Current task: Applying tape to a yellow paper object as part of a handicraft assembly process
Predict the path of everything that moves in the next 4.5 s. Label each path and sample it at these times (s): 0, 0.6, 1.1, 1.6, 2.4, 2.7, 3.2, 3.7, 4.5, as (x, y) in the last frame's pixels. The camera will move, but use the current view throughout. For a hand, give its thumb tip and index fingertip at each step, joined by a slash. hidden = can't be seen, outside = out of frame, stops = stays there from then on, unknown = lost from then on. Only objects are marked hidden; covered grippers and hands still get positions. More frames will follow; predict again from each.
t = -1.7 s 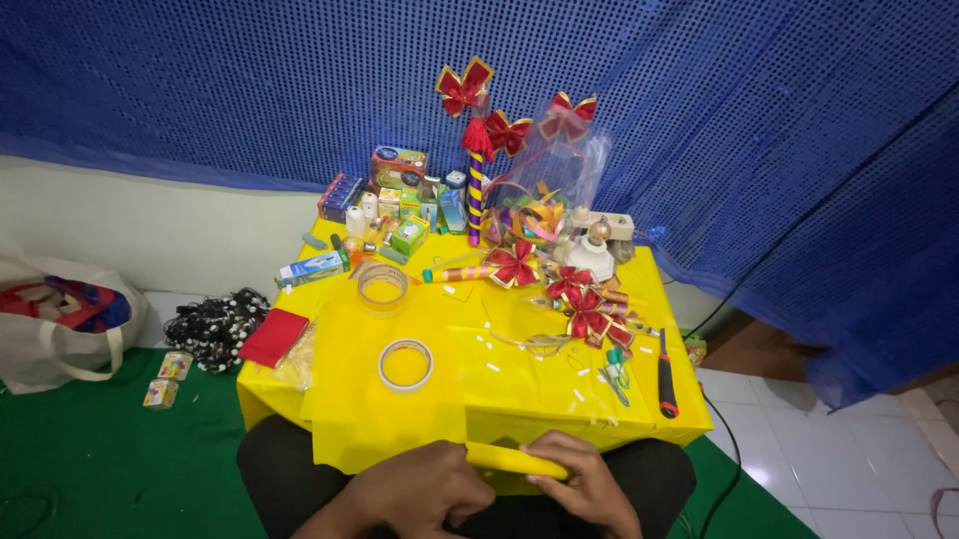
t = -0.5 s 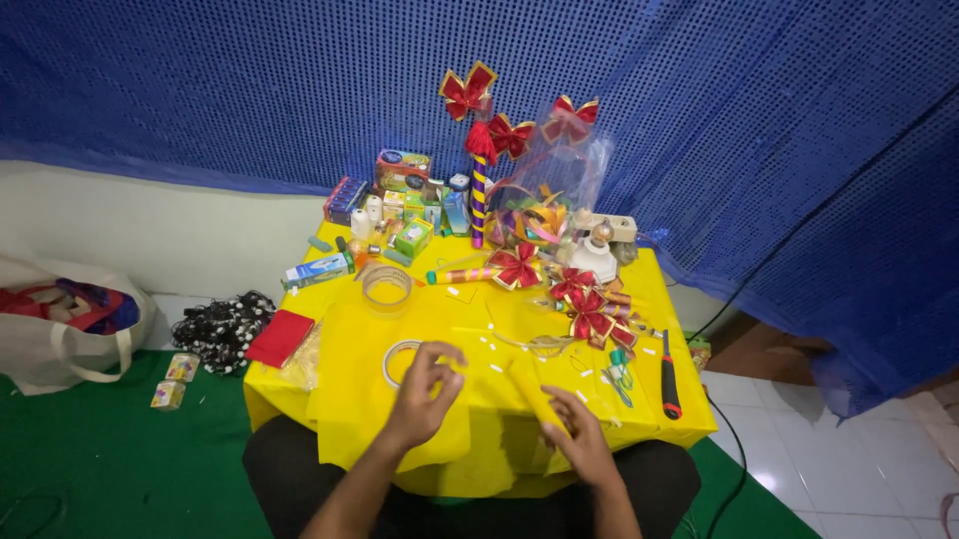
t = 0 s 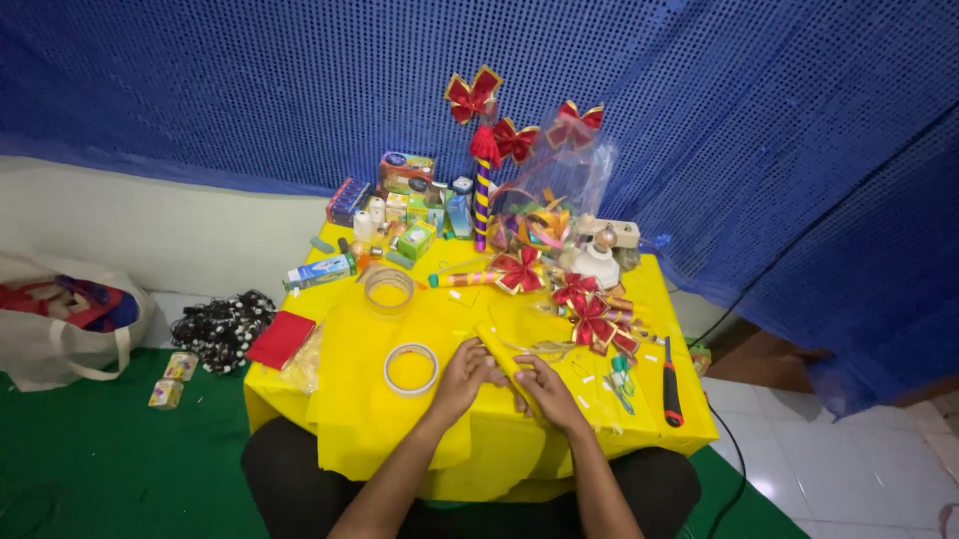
yellow paper tube: (508, 370) (499, 366) (497, 364) (497, 364) (493, 365) (493, 365) (495, 366) (495, 367) (521, 347)
left hand: (493, 362)/(485, 338) (490, 352)/(485, 344) (496, 362)/(488, 344) (492, 361)/(484, 346) (504, 370)/(477, 338) (500, 370)/(476, 338) (500, 363)/(483, 344) (465, 339)/(486, 345) (490, 364)/(492, 349)
right hand: (519, 374)/(512, 360) (517, 381)/(510, 368) (515, 384)/(506, 362) (517, 389)/(512, 364) (507, 391)/(510, 364) (507, 391)/(509, 365) (510, 391)/(511, 366) (509, 391)/(510, 366) (536, 375)/(540, 356)

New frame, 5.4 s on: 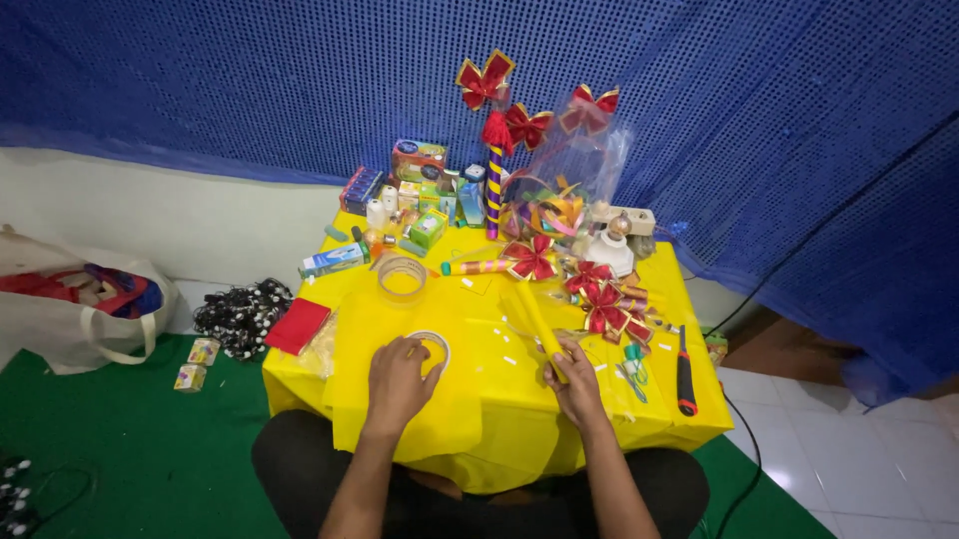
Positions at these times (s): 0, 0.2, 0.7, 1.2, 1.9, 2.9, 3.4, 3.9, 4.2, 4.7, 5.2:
yellow paper tube: (542, 329) (542, 331) (544, 332) (511, 346) (500, 335) (495, 337) (494, 341) (486, 343) (472, 338) (491, 334) (530, 335)
white tape roll: (424, 353) (427, 352) (449, 309) stops
left hand: (438, 367)/(427, 357) (438, 374)/(430, 365) (461, 326)/(458, 320) (488, 343)/(480, 319) (478, 334)/(474, 324) (481, 339)/(475, 326) (474, 330)/(475, 322) (483, 338)/(482, 330) (461, 320)/(469, 318) (491, 324)/(493, 312) (485, 340)/(488, 319)
right hand: (556, 354)/(557, 339) (556, 353)/(558, 340) (556, 353)/(558, 338) (525, 370)/(529, 348) (537, 361)/(542, 342) (536, 363)/(537, 350) (533, 364)/(531, 352) (525, 369)/(519, 357) (528, 368)/(520, 356) (548, 356)/(529, 348) (529, 364)/(536, 346)

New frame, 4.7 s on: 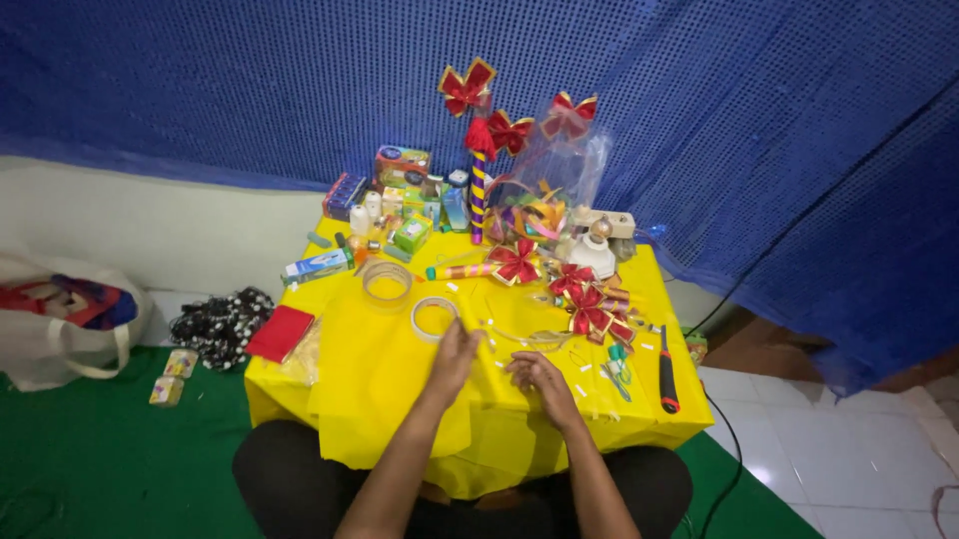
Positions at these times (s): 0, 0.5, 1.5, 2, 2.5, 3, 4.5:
yellow paper tube: (475, 341) (514, 341) (512, 334) (481, 340) (471, 335) stops
clear plastic bag of ribbons: (547, 189) (547, 189) (547, 189) (547, 189) (547, 189) (547, 189) (526, 161)
left hand: (475, 331)/(477, 320) (470, 348)/(472, 327) (478, 361)/(477, 338) (480, 352)/(474, 339) (472, 339)/(466, 334) (474, 341)/(466, 330) (468, 355)/(464, 336)
right hand: (532, 361)/(513, 354) (514, 370)/(520, 352) (514, 359)/(524, 338) (483, 370)/(491, 343) (485, 371)/(489, 349) (485, 370)/(488, 351) (555, 108)/(544, 107)

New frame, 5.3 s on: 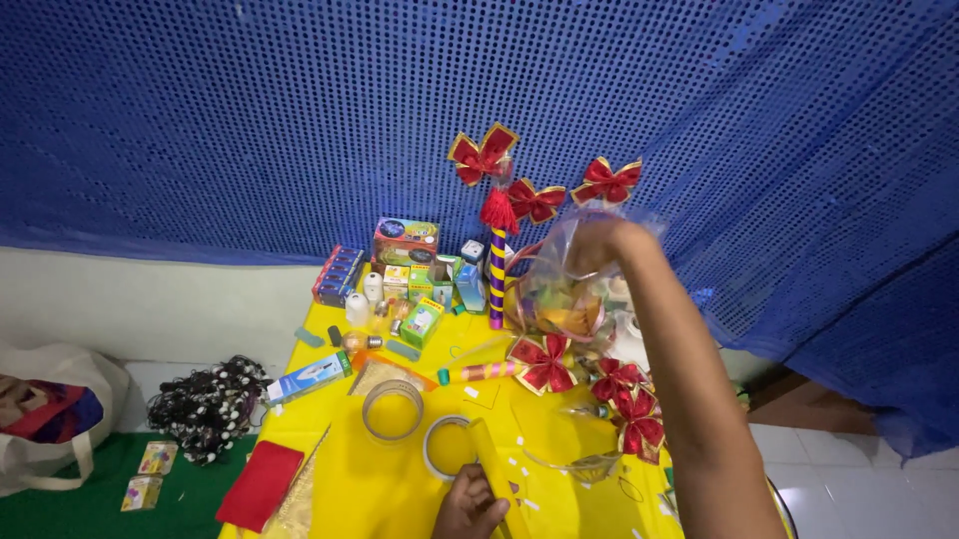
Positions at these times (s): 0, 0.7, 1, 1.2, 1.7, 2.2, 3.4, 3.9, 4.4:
green ribbon: hidden hidden hidden hidden hidden (579, 259) (606, 198) (628, 209) (624, 208)
right hand: (585, 273)/(586, 277) (585, 302)/(571, 274) (583, 302)/(572, 279) (584, 300)/(574, 280) (591, 298)/(586, 284) (612, 246)/(606, 246) (649, 157)/(652, 154) (681, 171)/(677, 168) (684, 178)/(676, 176)

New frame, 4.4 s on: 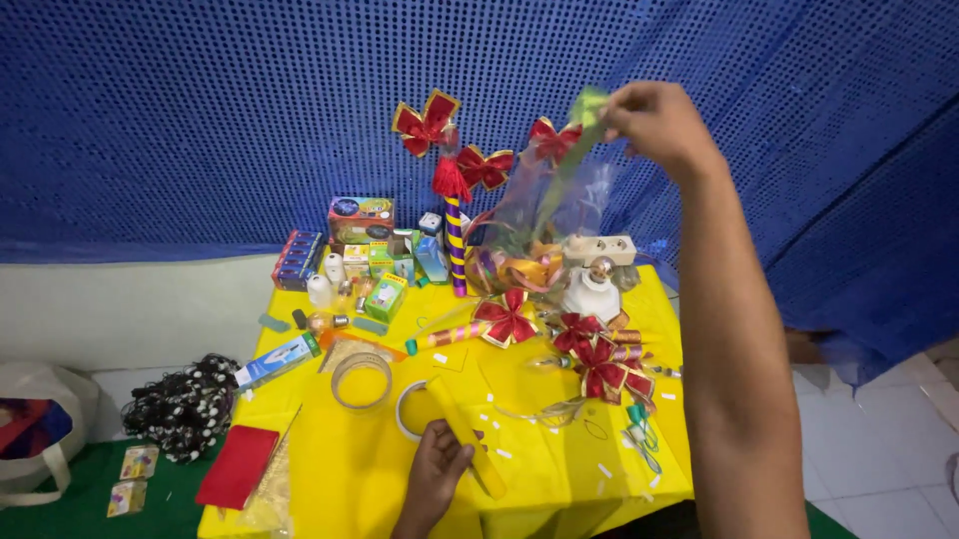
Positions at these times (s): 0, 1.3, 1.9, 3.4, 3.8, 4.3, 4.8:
yellow paper tube: (466, 437) (468, 435) (466, 440) (473, 456) (468, 449) (463, 444) (452, 446)
green ribbon: (569, 162) (545, 150) (531, 243) stops
copper-orange ribbon: hidden hidden hidden (621, 325) (626, 296) (513, 476) (503, 481)
left hand: (471, 454)/(464, 428) (474, 452)/(464, 426) (470, 459)/(460, 431) (476, 456)/(463, 435) (469, 453)/(460, 433) (460, 446)/(461, 429) (452, 448)/(456, 427)
right hand: (610, 119)/(604, 118) (584, 95)/(581, 90) (639, 148)/(648, 150) (638, 304)/(637, 300) (663, 278)/(663, 274) (552, 454)/(547, 438) (542, 454)/(540, 445)

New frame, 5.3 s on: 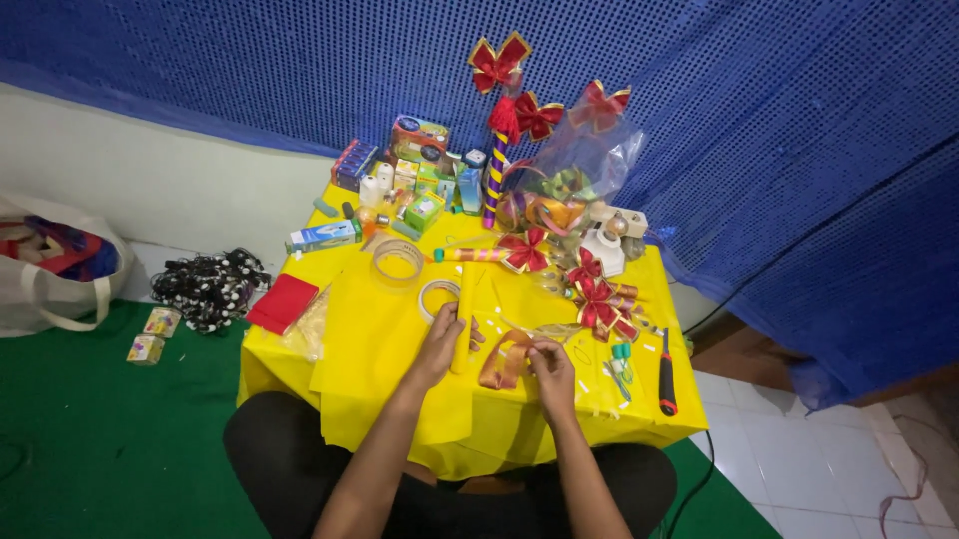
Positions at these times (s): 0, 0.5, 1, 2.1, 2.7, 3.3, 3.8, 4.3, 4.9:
yellow paper tube: (465, 319) (464, 319) (464, 323) (470, 362) (478, 370) (495, 386) (498, 386) (522, 386) (516, 384)
copper-orange ribbon: (503, 359) (501, 363) (531, 381) (506, 401) (511, 397) (528, 417) (538, 446) (507, 429) (518, 448)
left hand: (462, 317)/(469, 307) (470, 323)/(471, 311) (474, 328)/(470, 312) (497, 380)/(484, 351) (503, 388)/(494, 361) (501, 403)/(504, 378) (509, 413)/(501, 382) (490, 400)/(504, 373) (504, 405)/(415, 356)
right hand: (532, 350)/(535, 346) (528, 353)/(534, 355) (559, 372)/(552, 357) (504, 399)/(507, 388) (522, 386)/(524, 380) (556, 385)/(567, 384) (554, 390)/(564, 388) (562, 385)/(575, 386) (571, 373)/(579, 377)

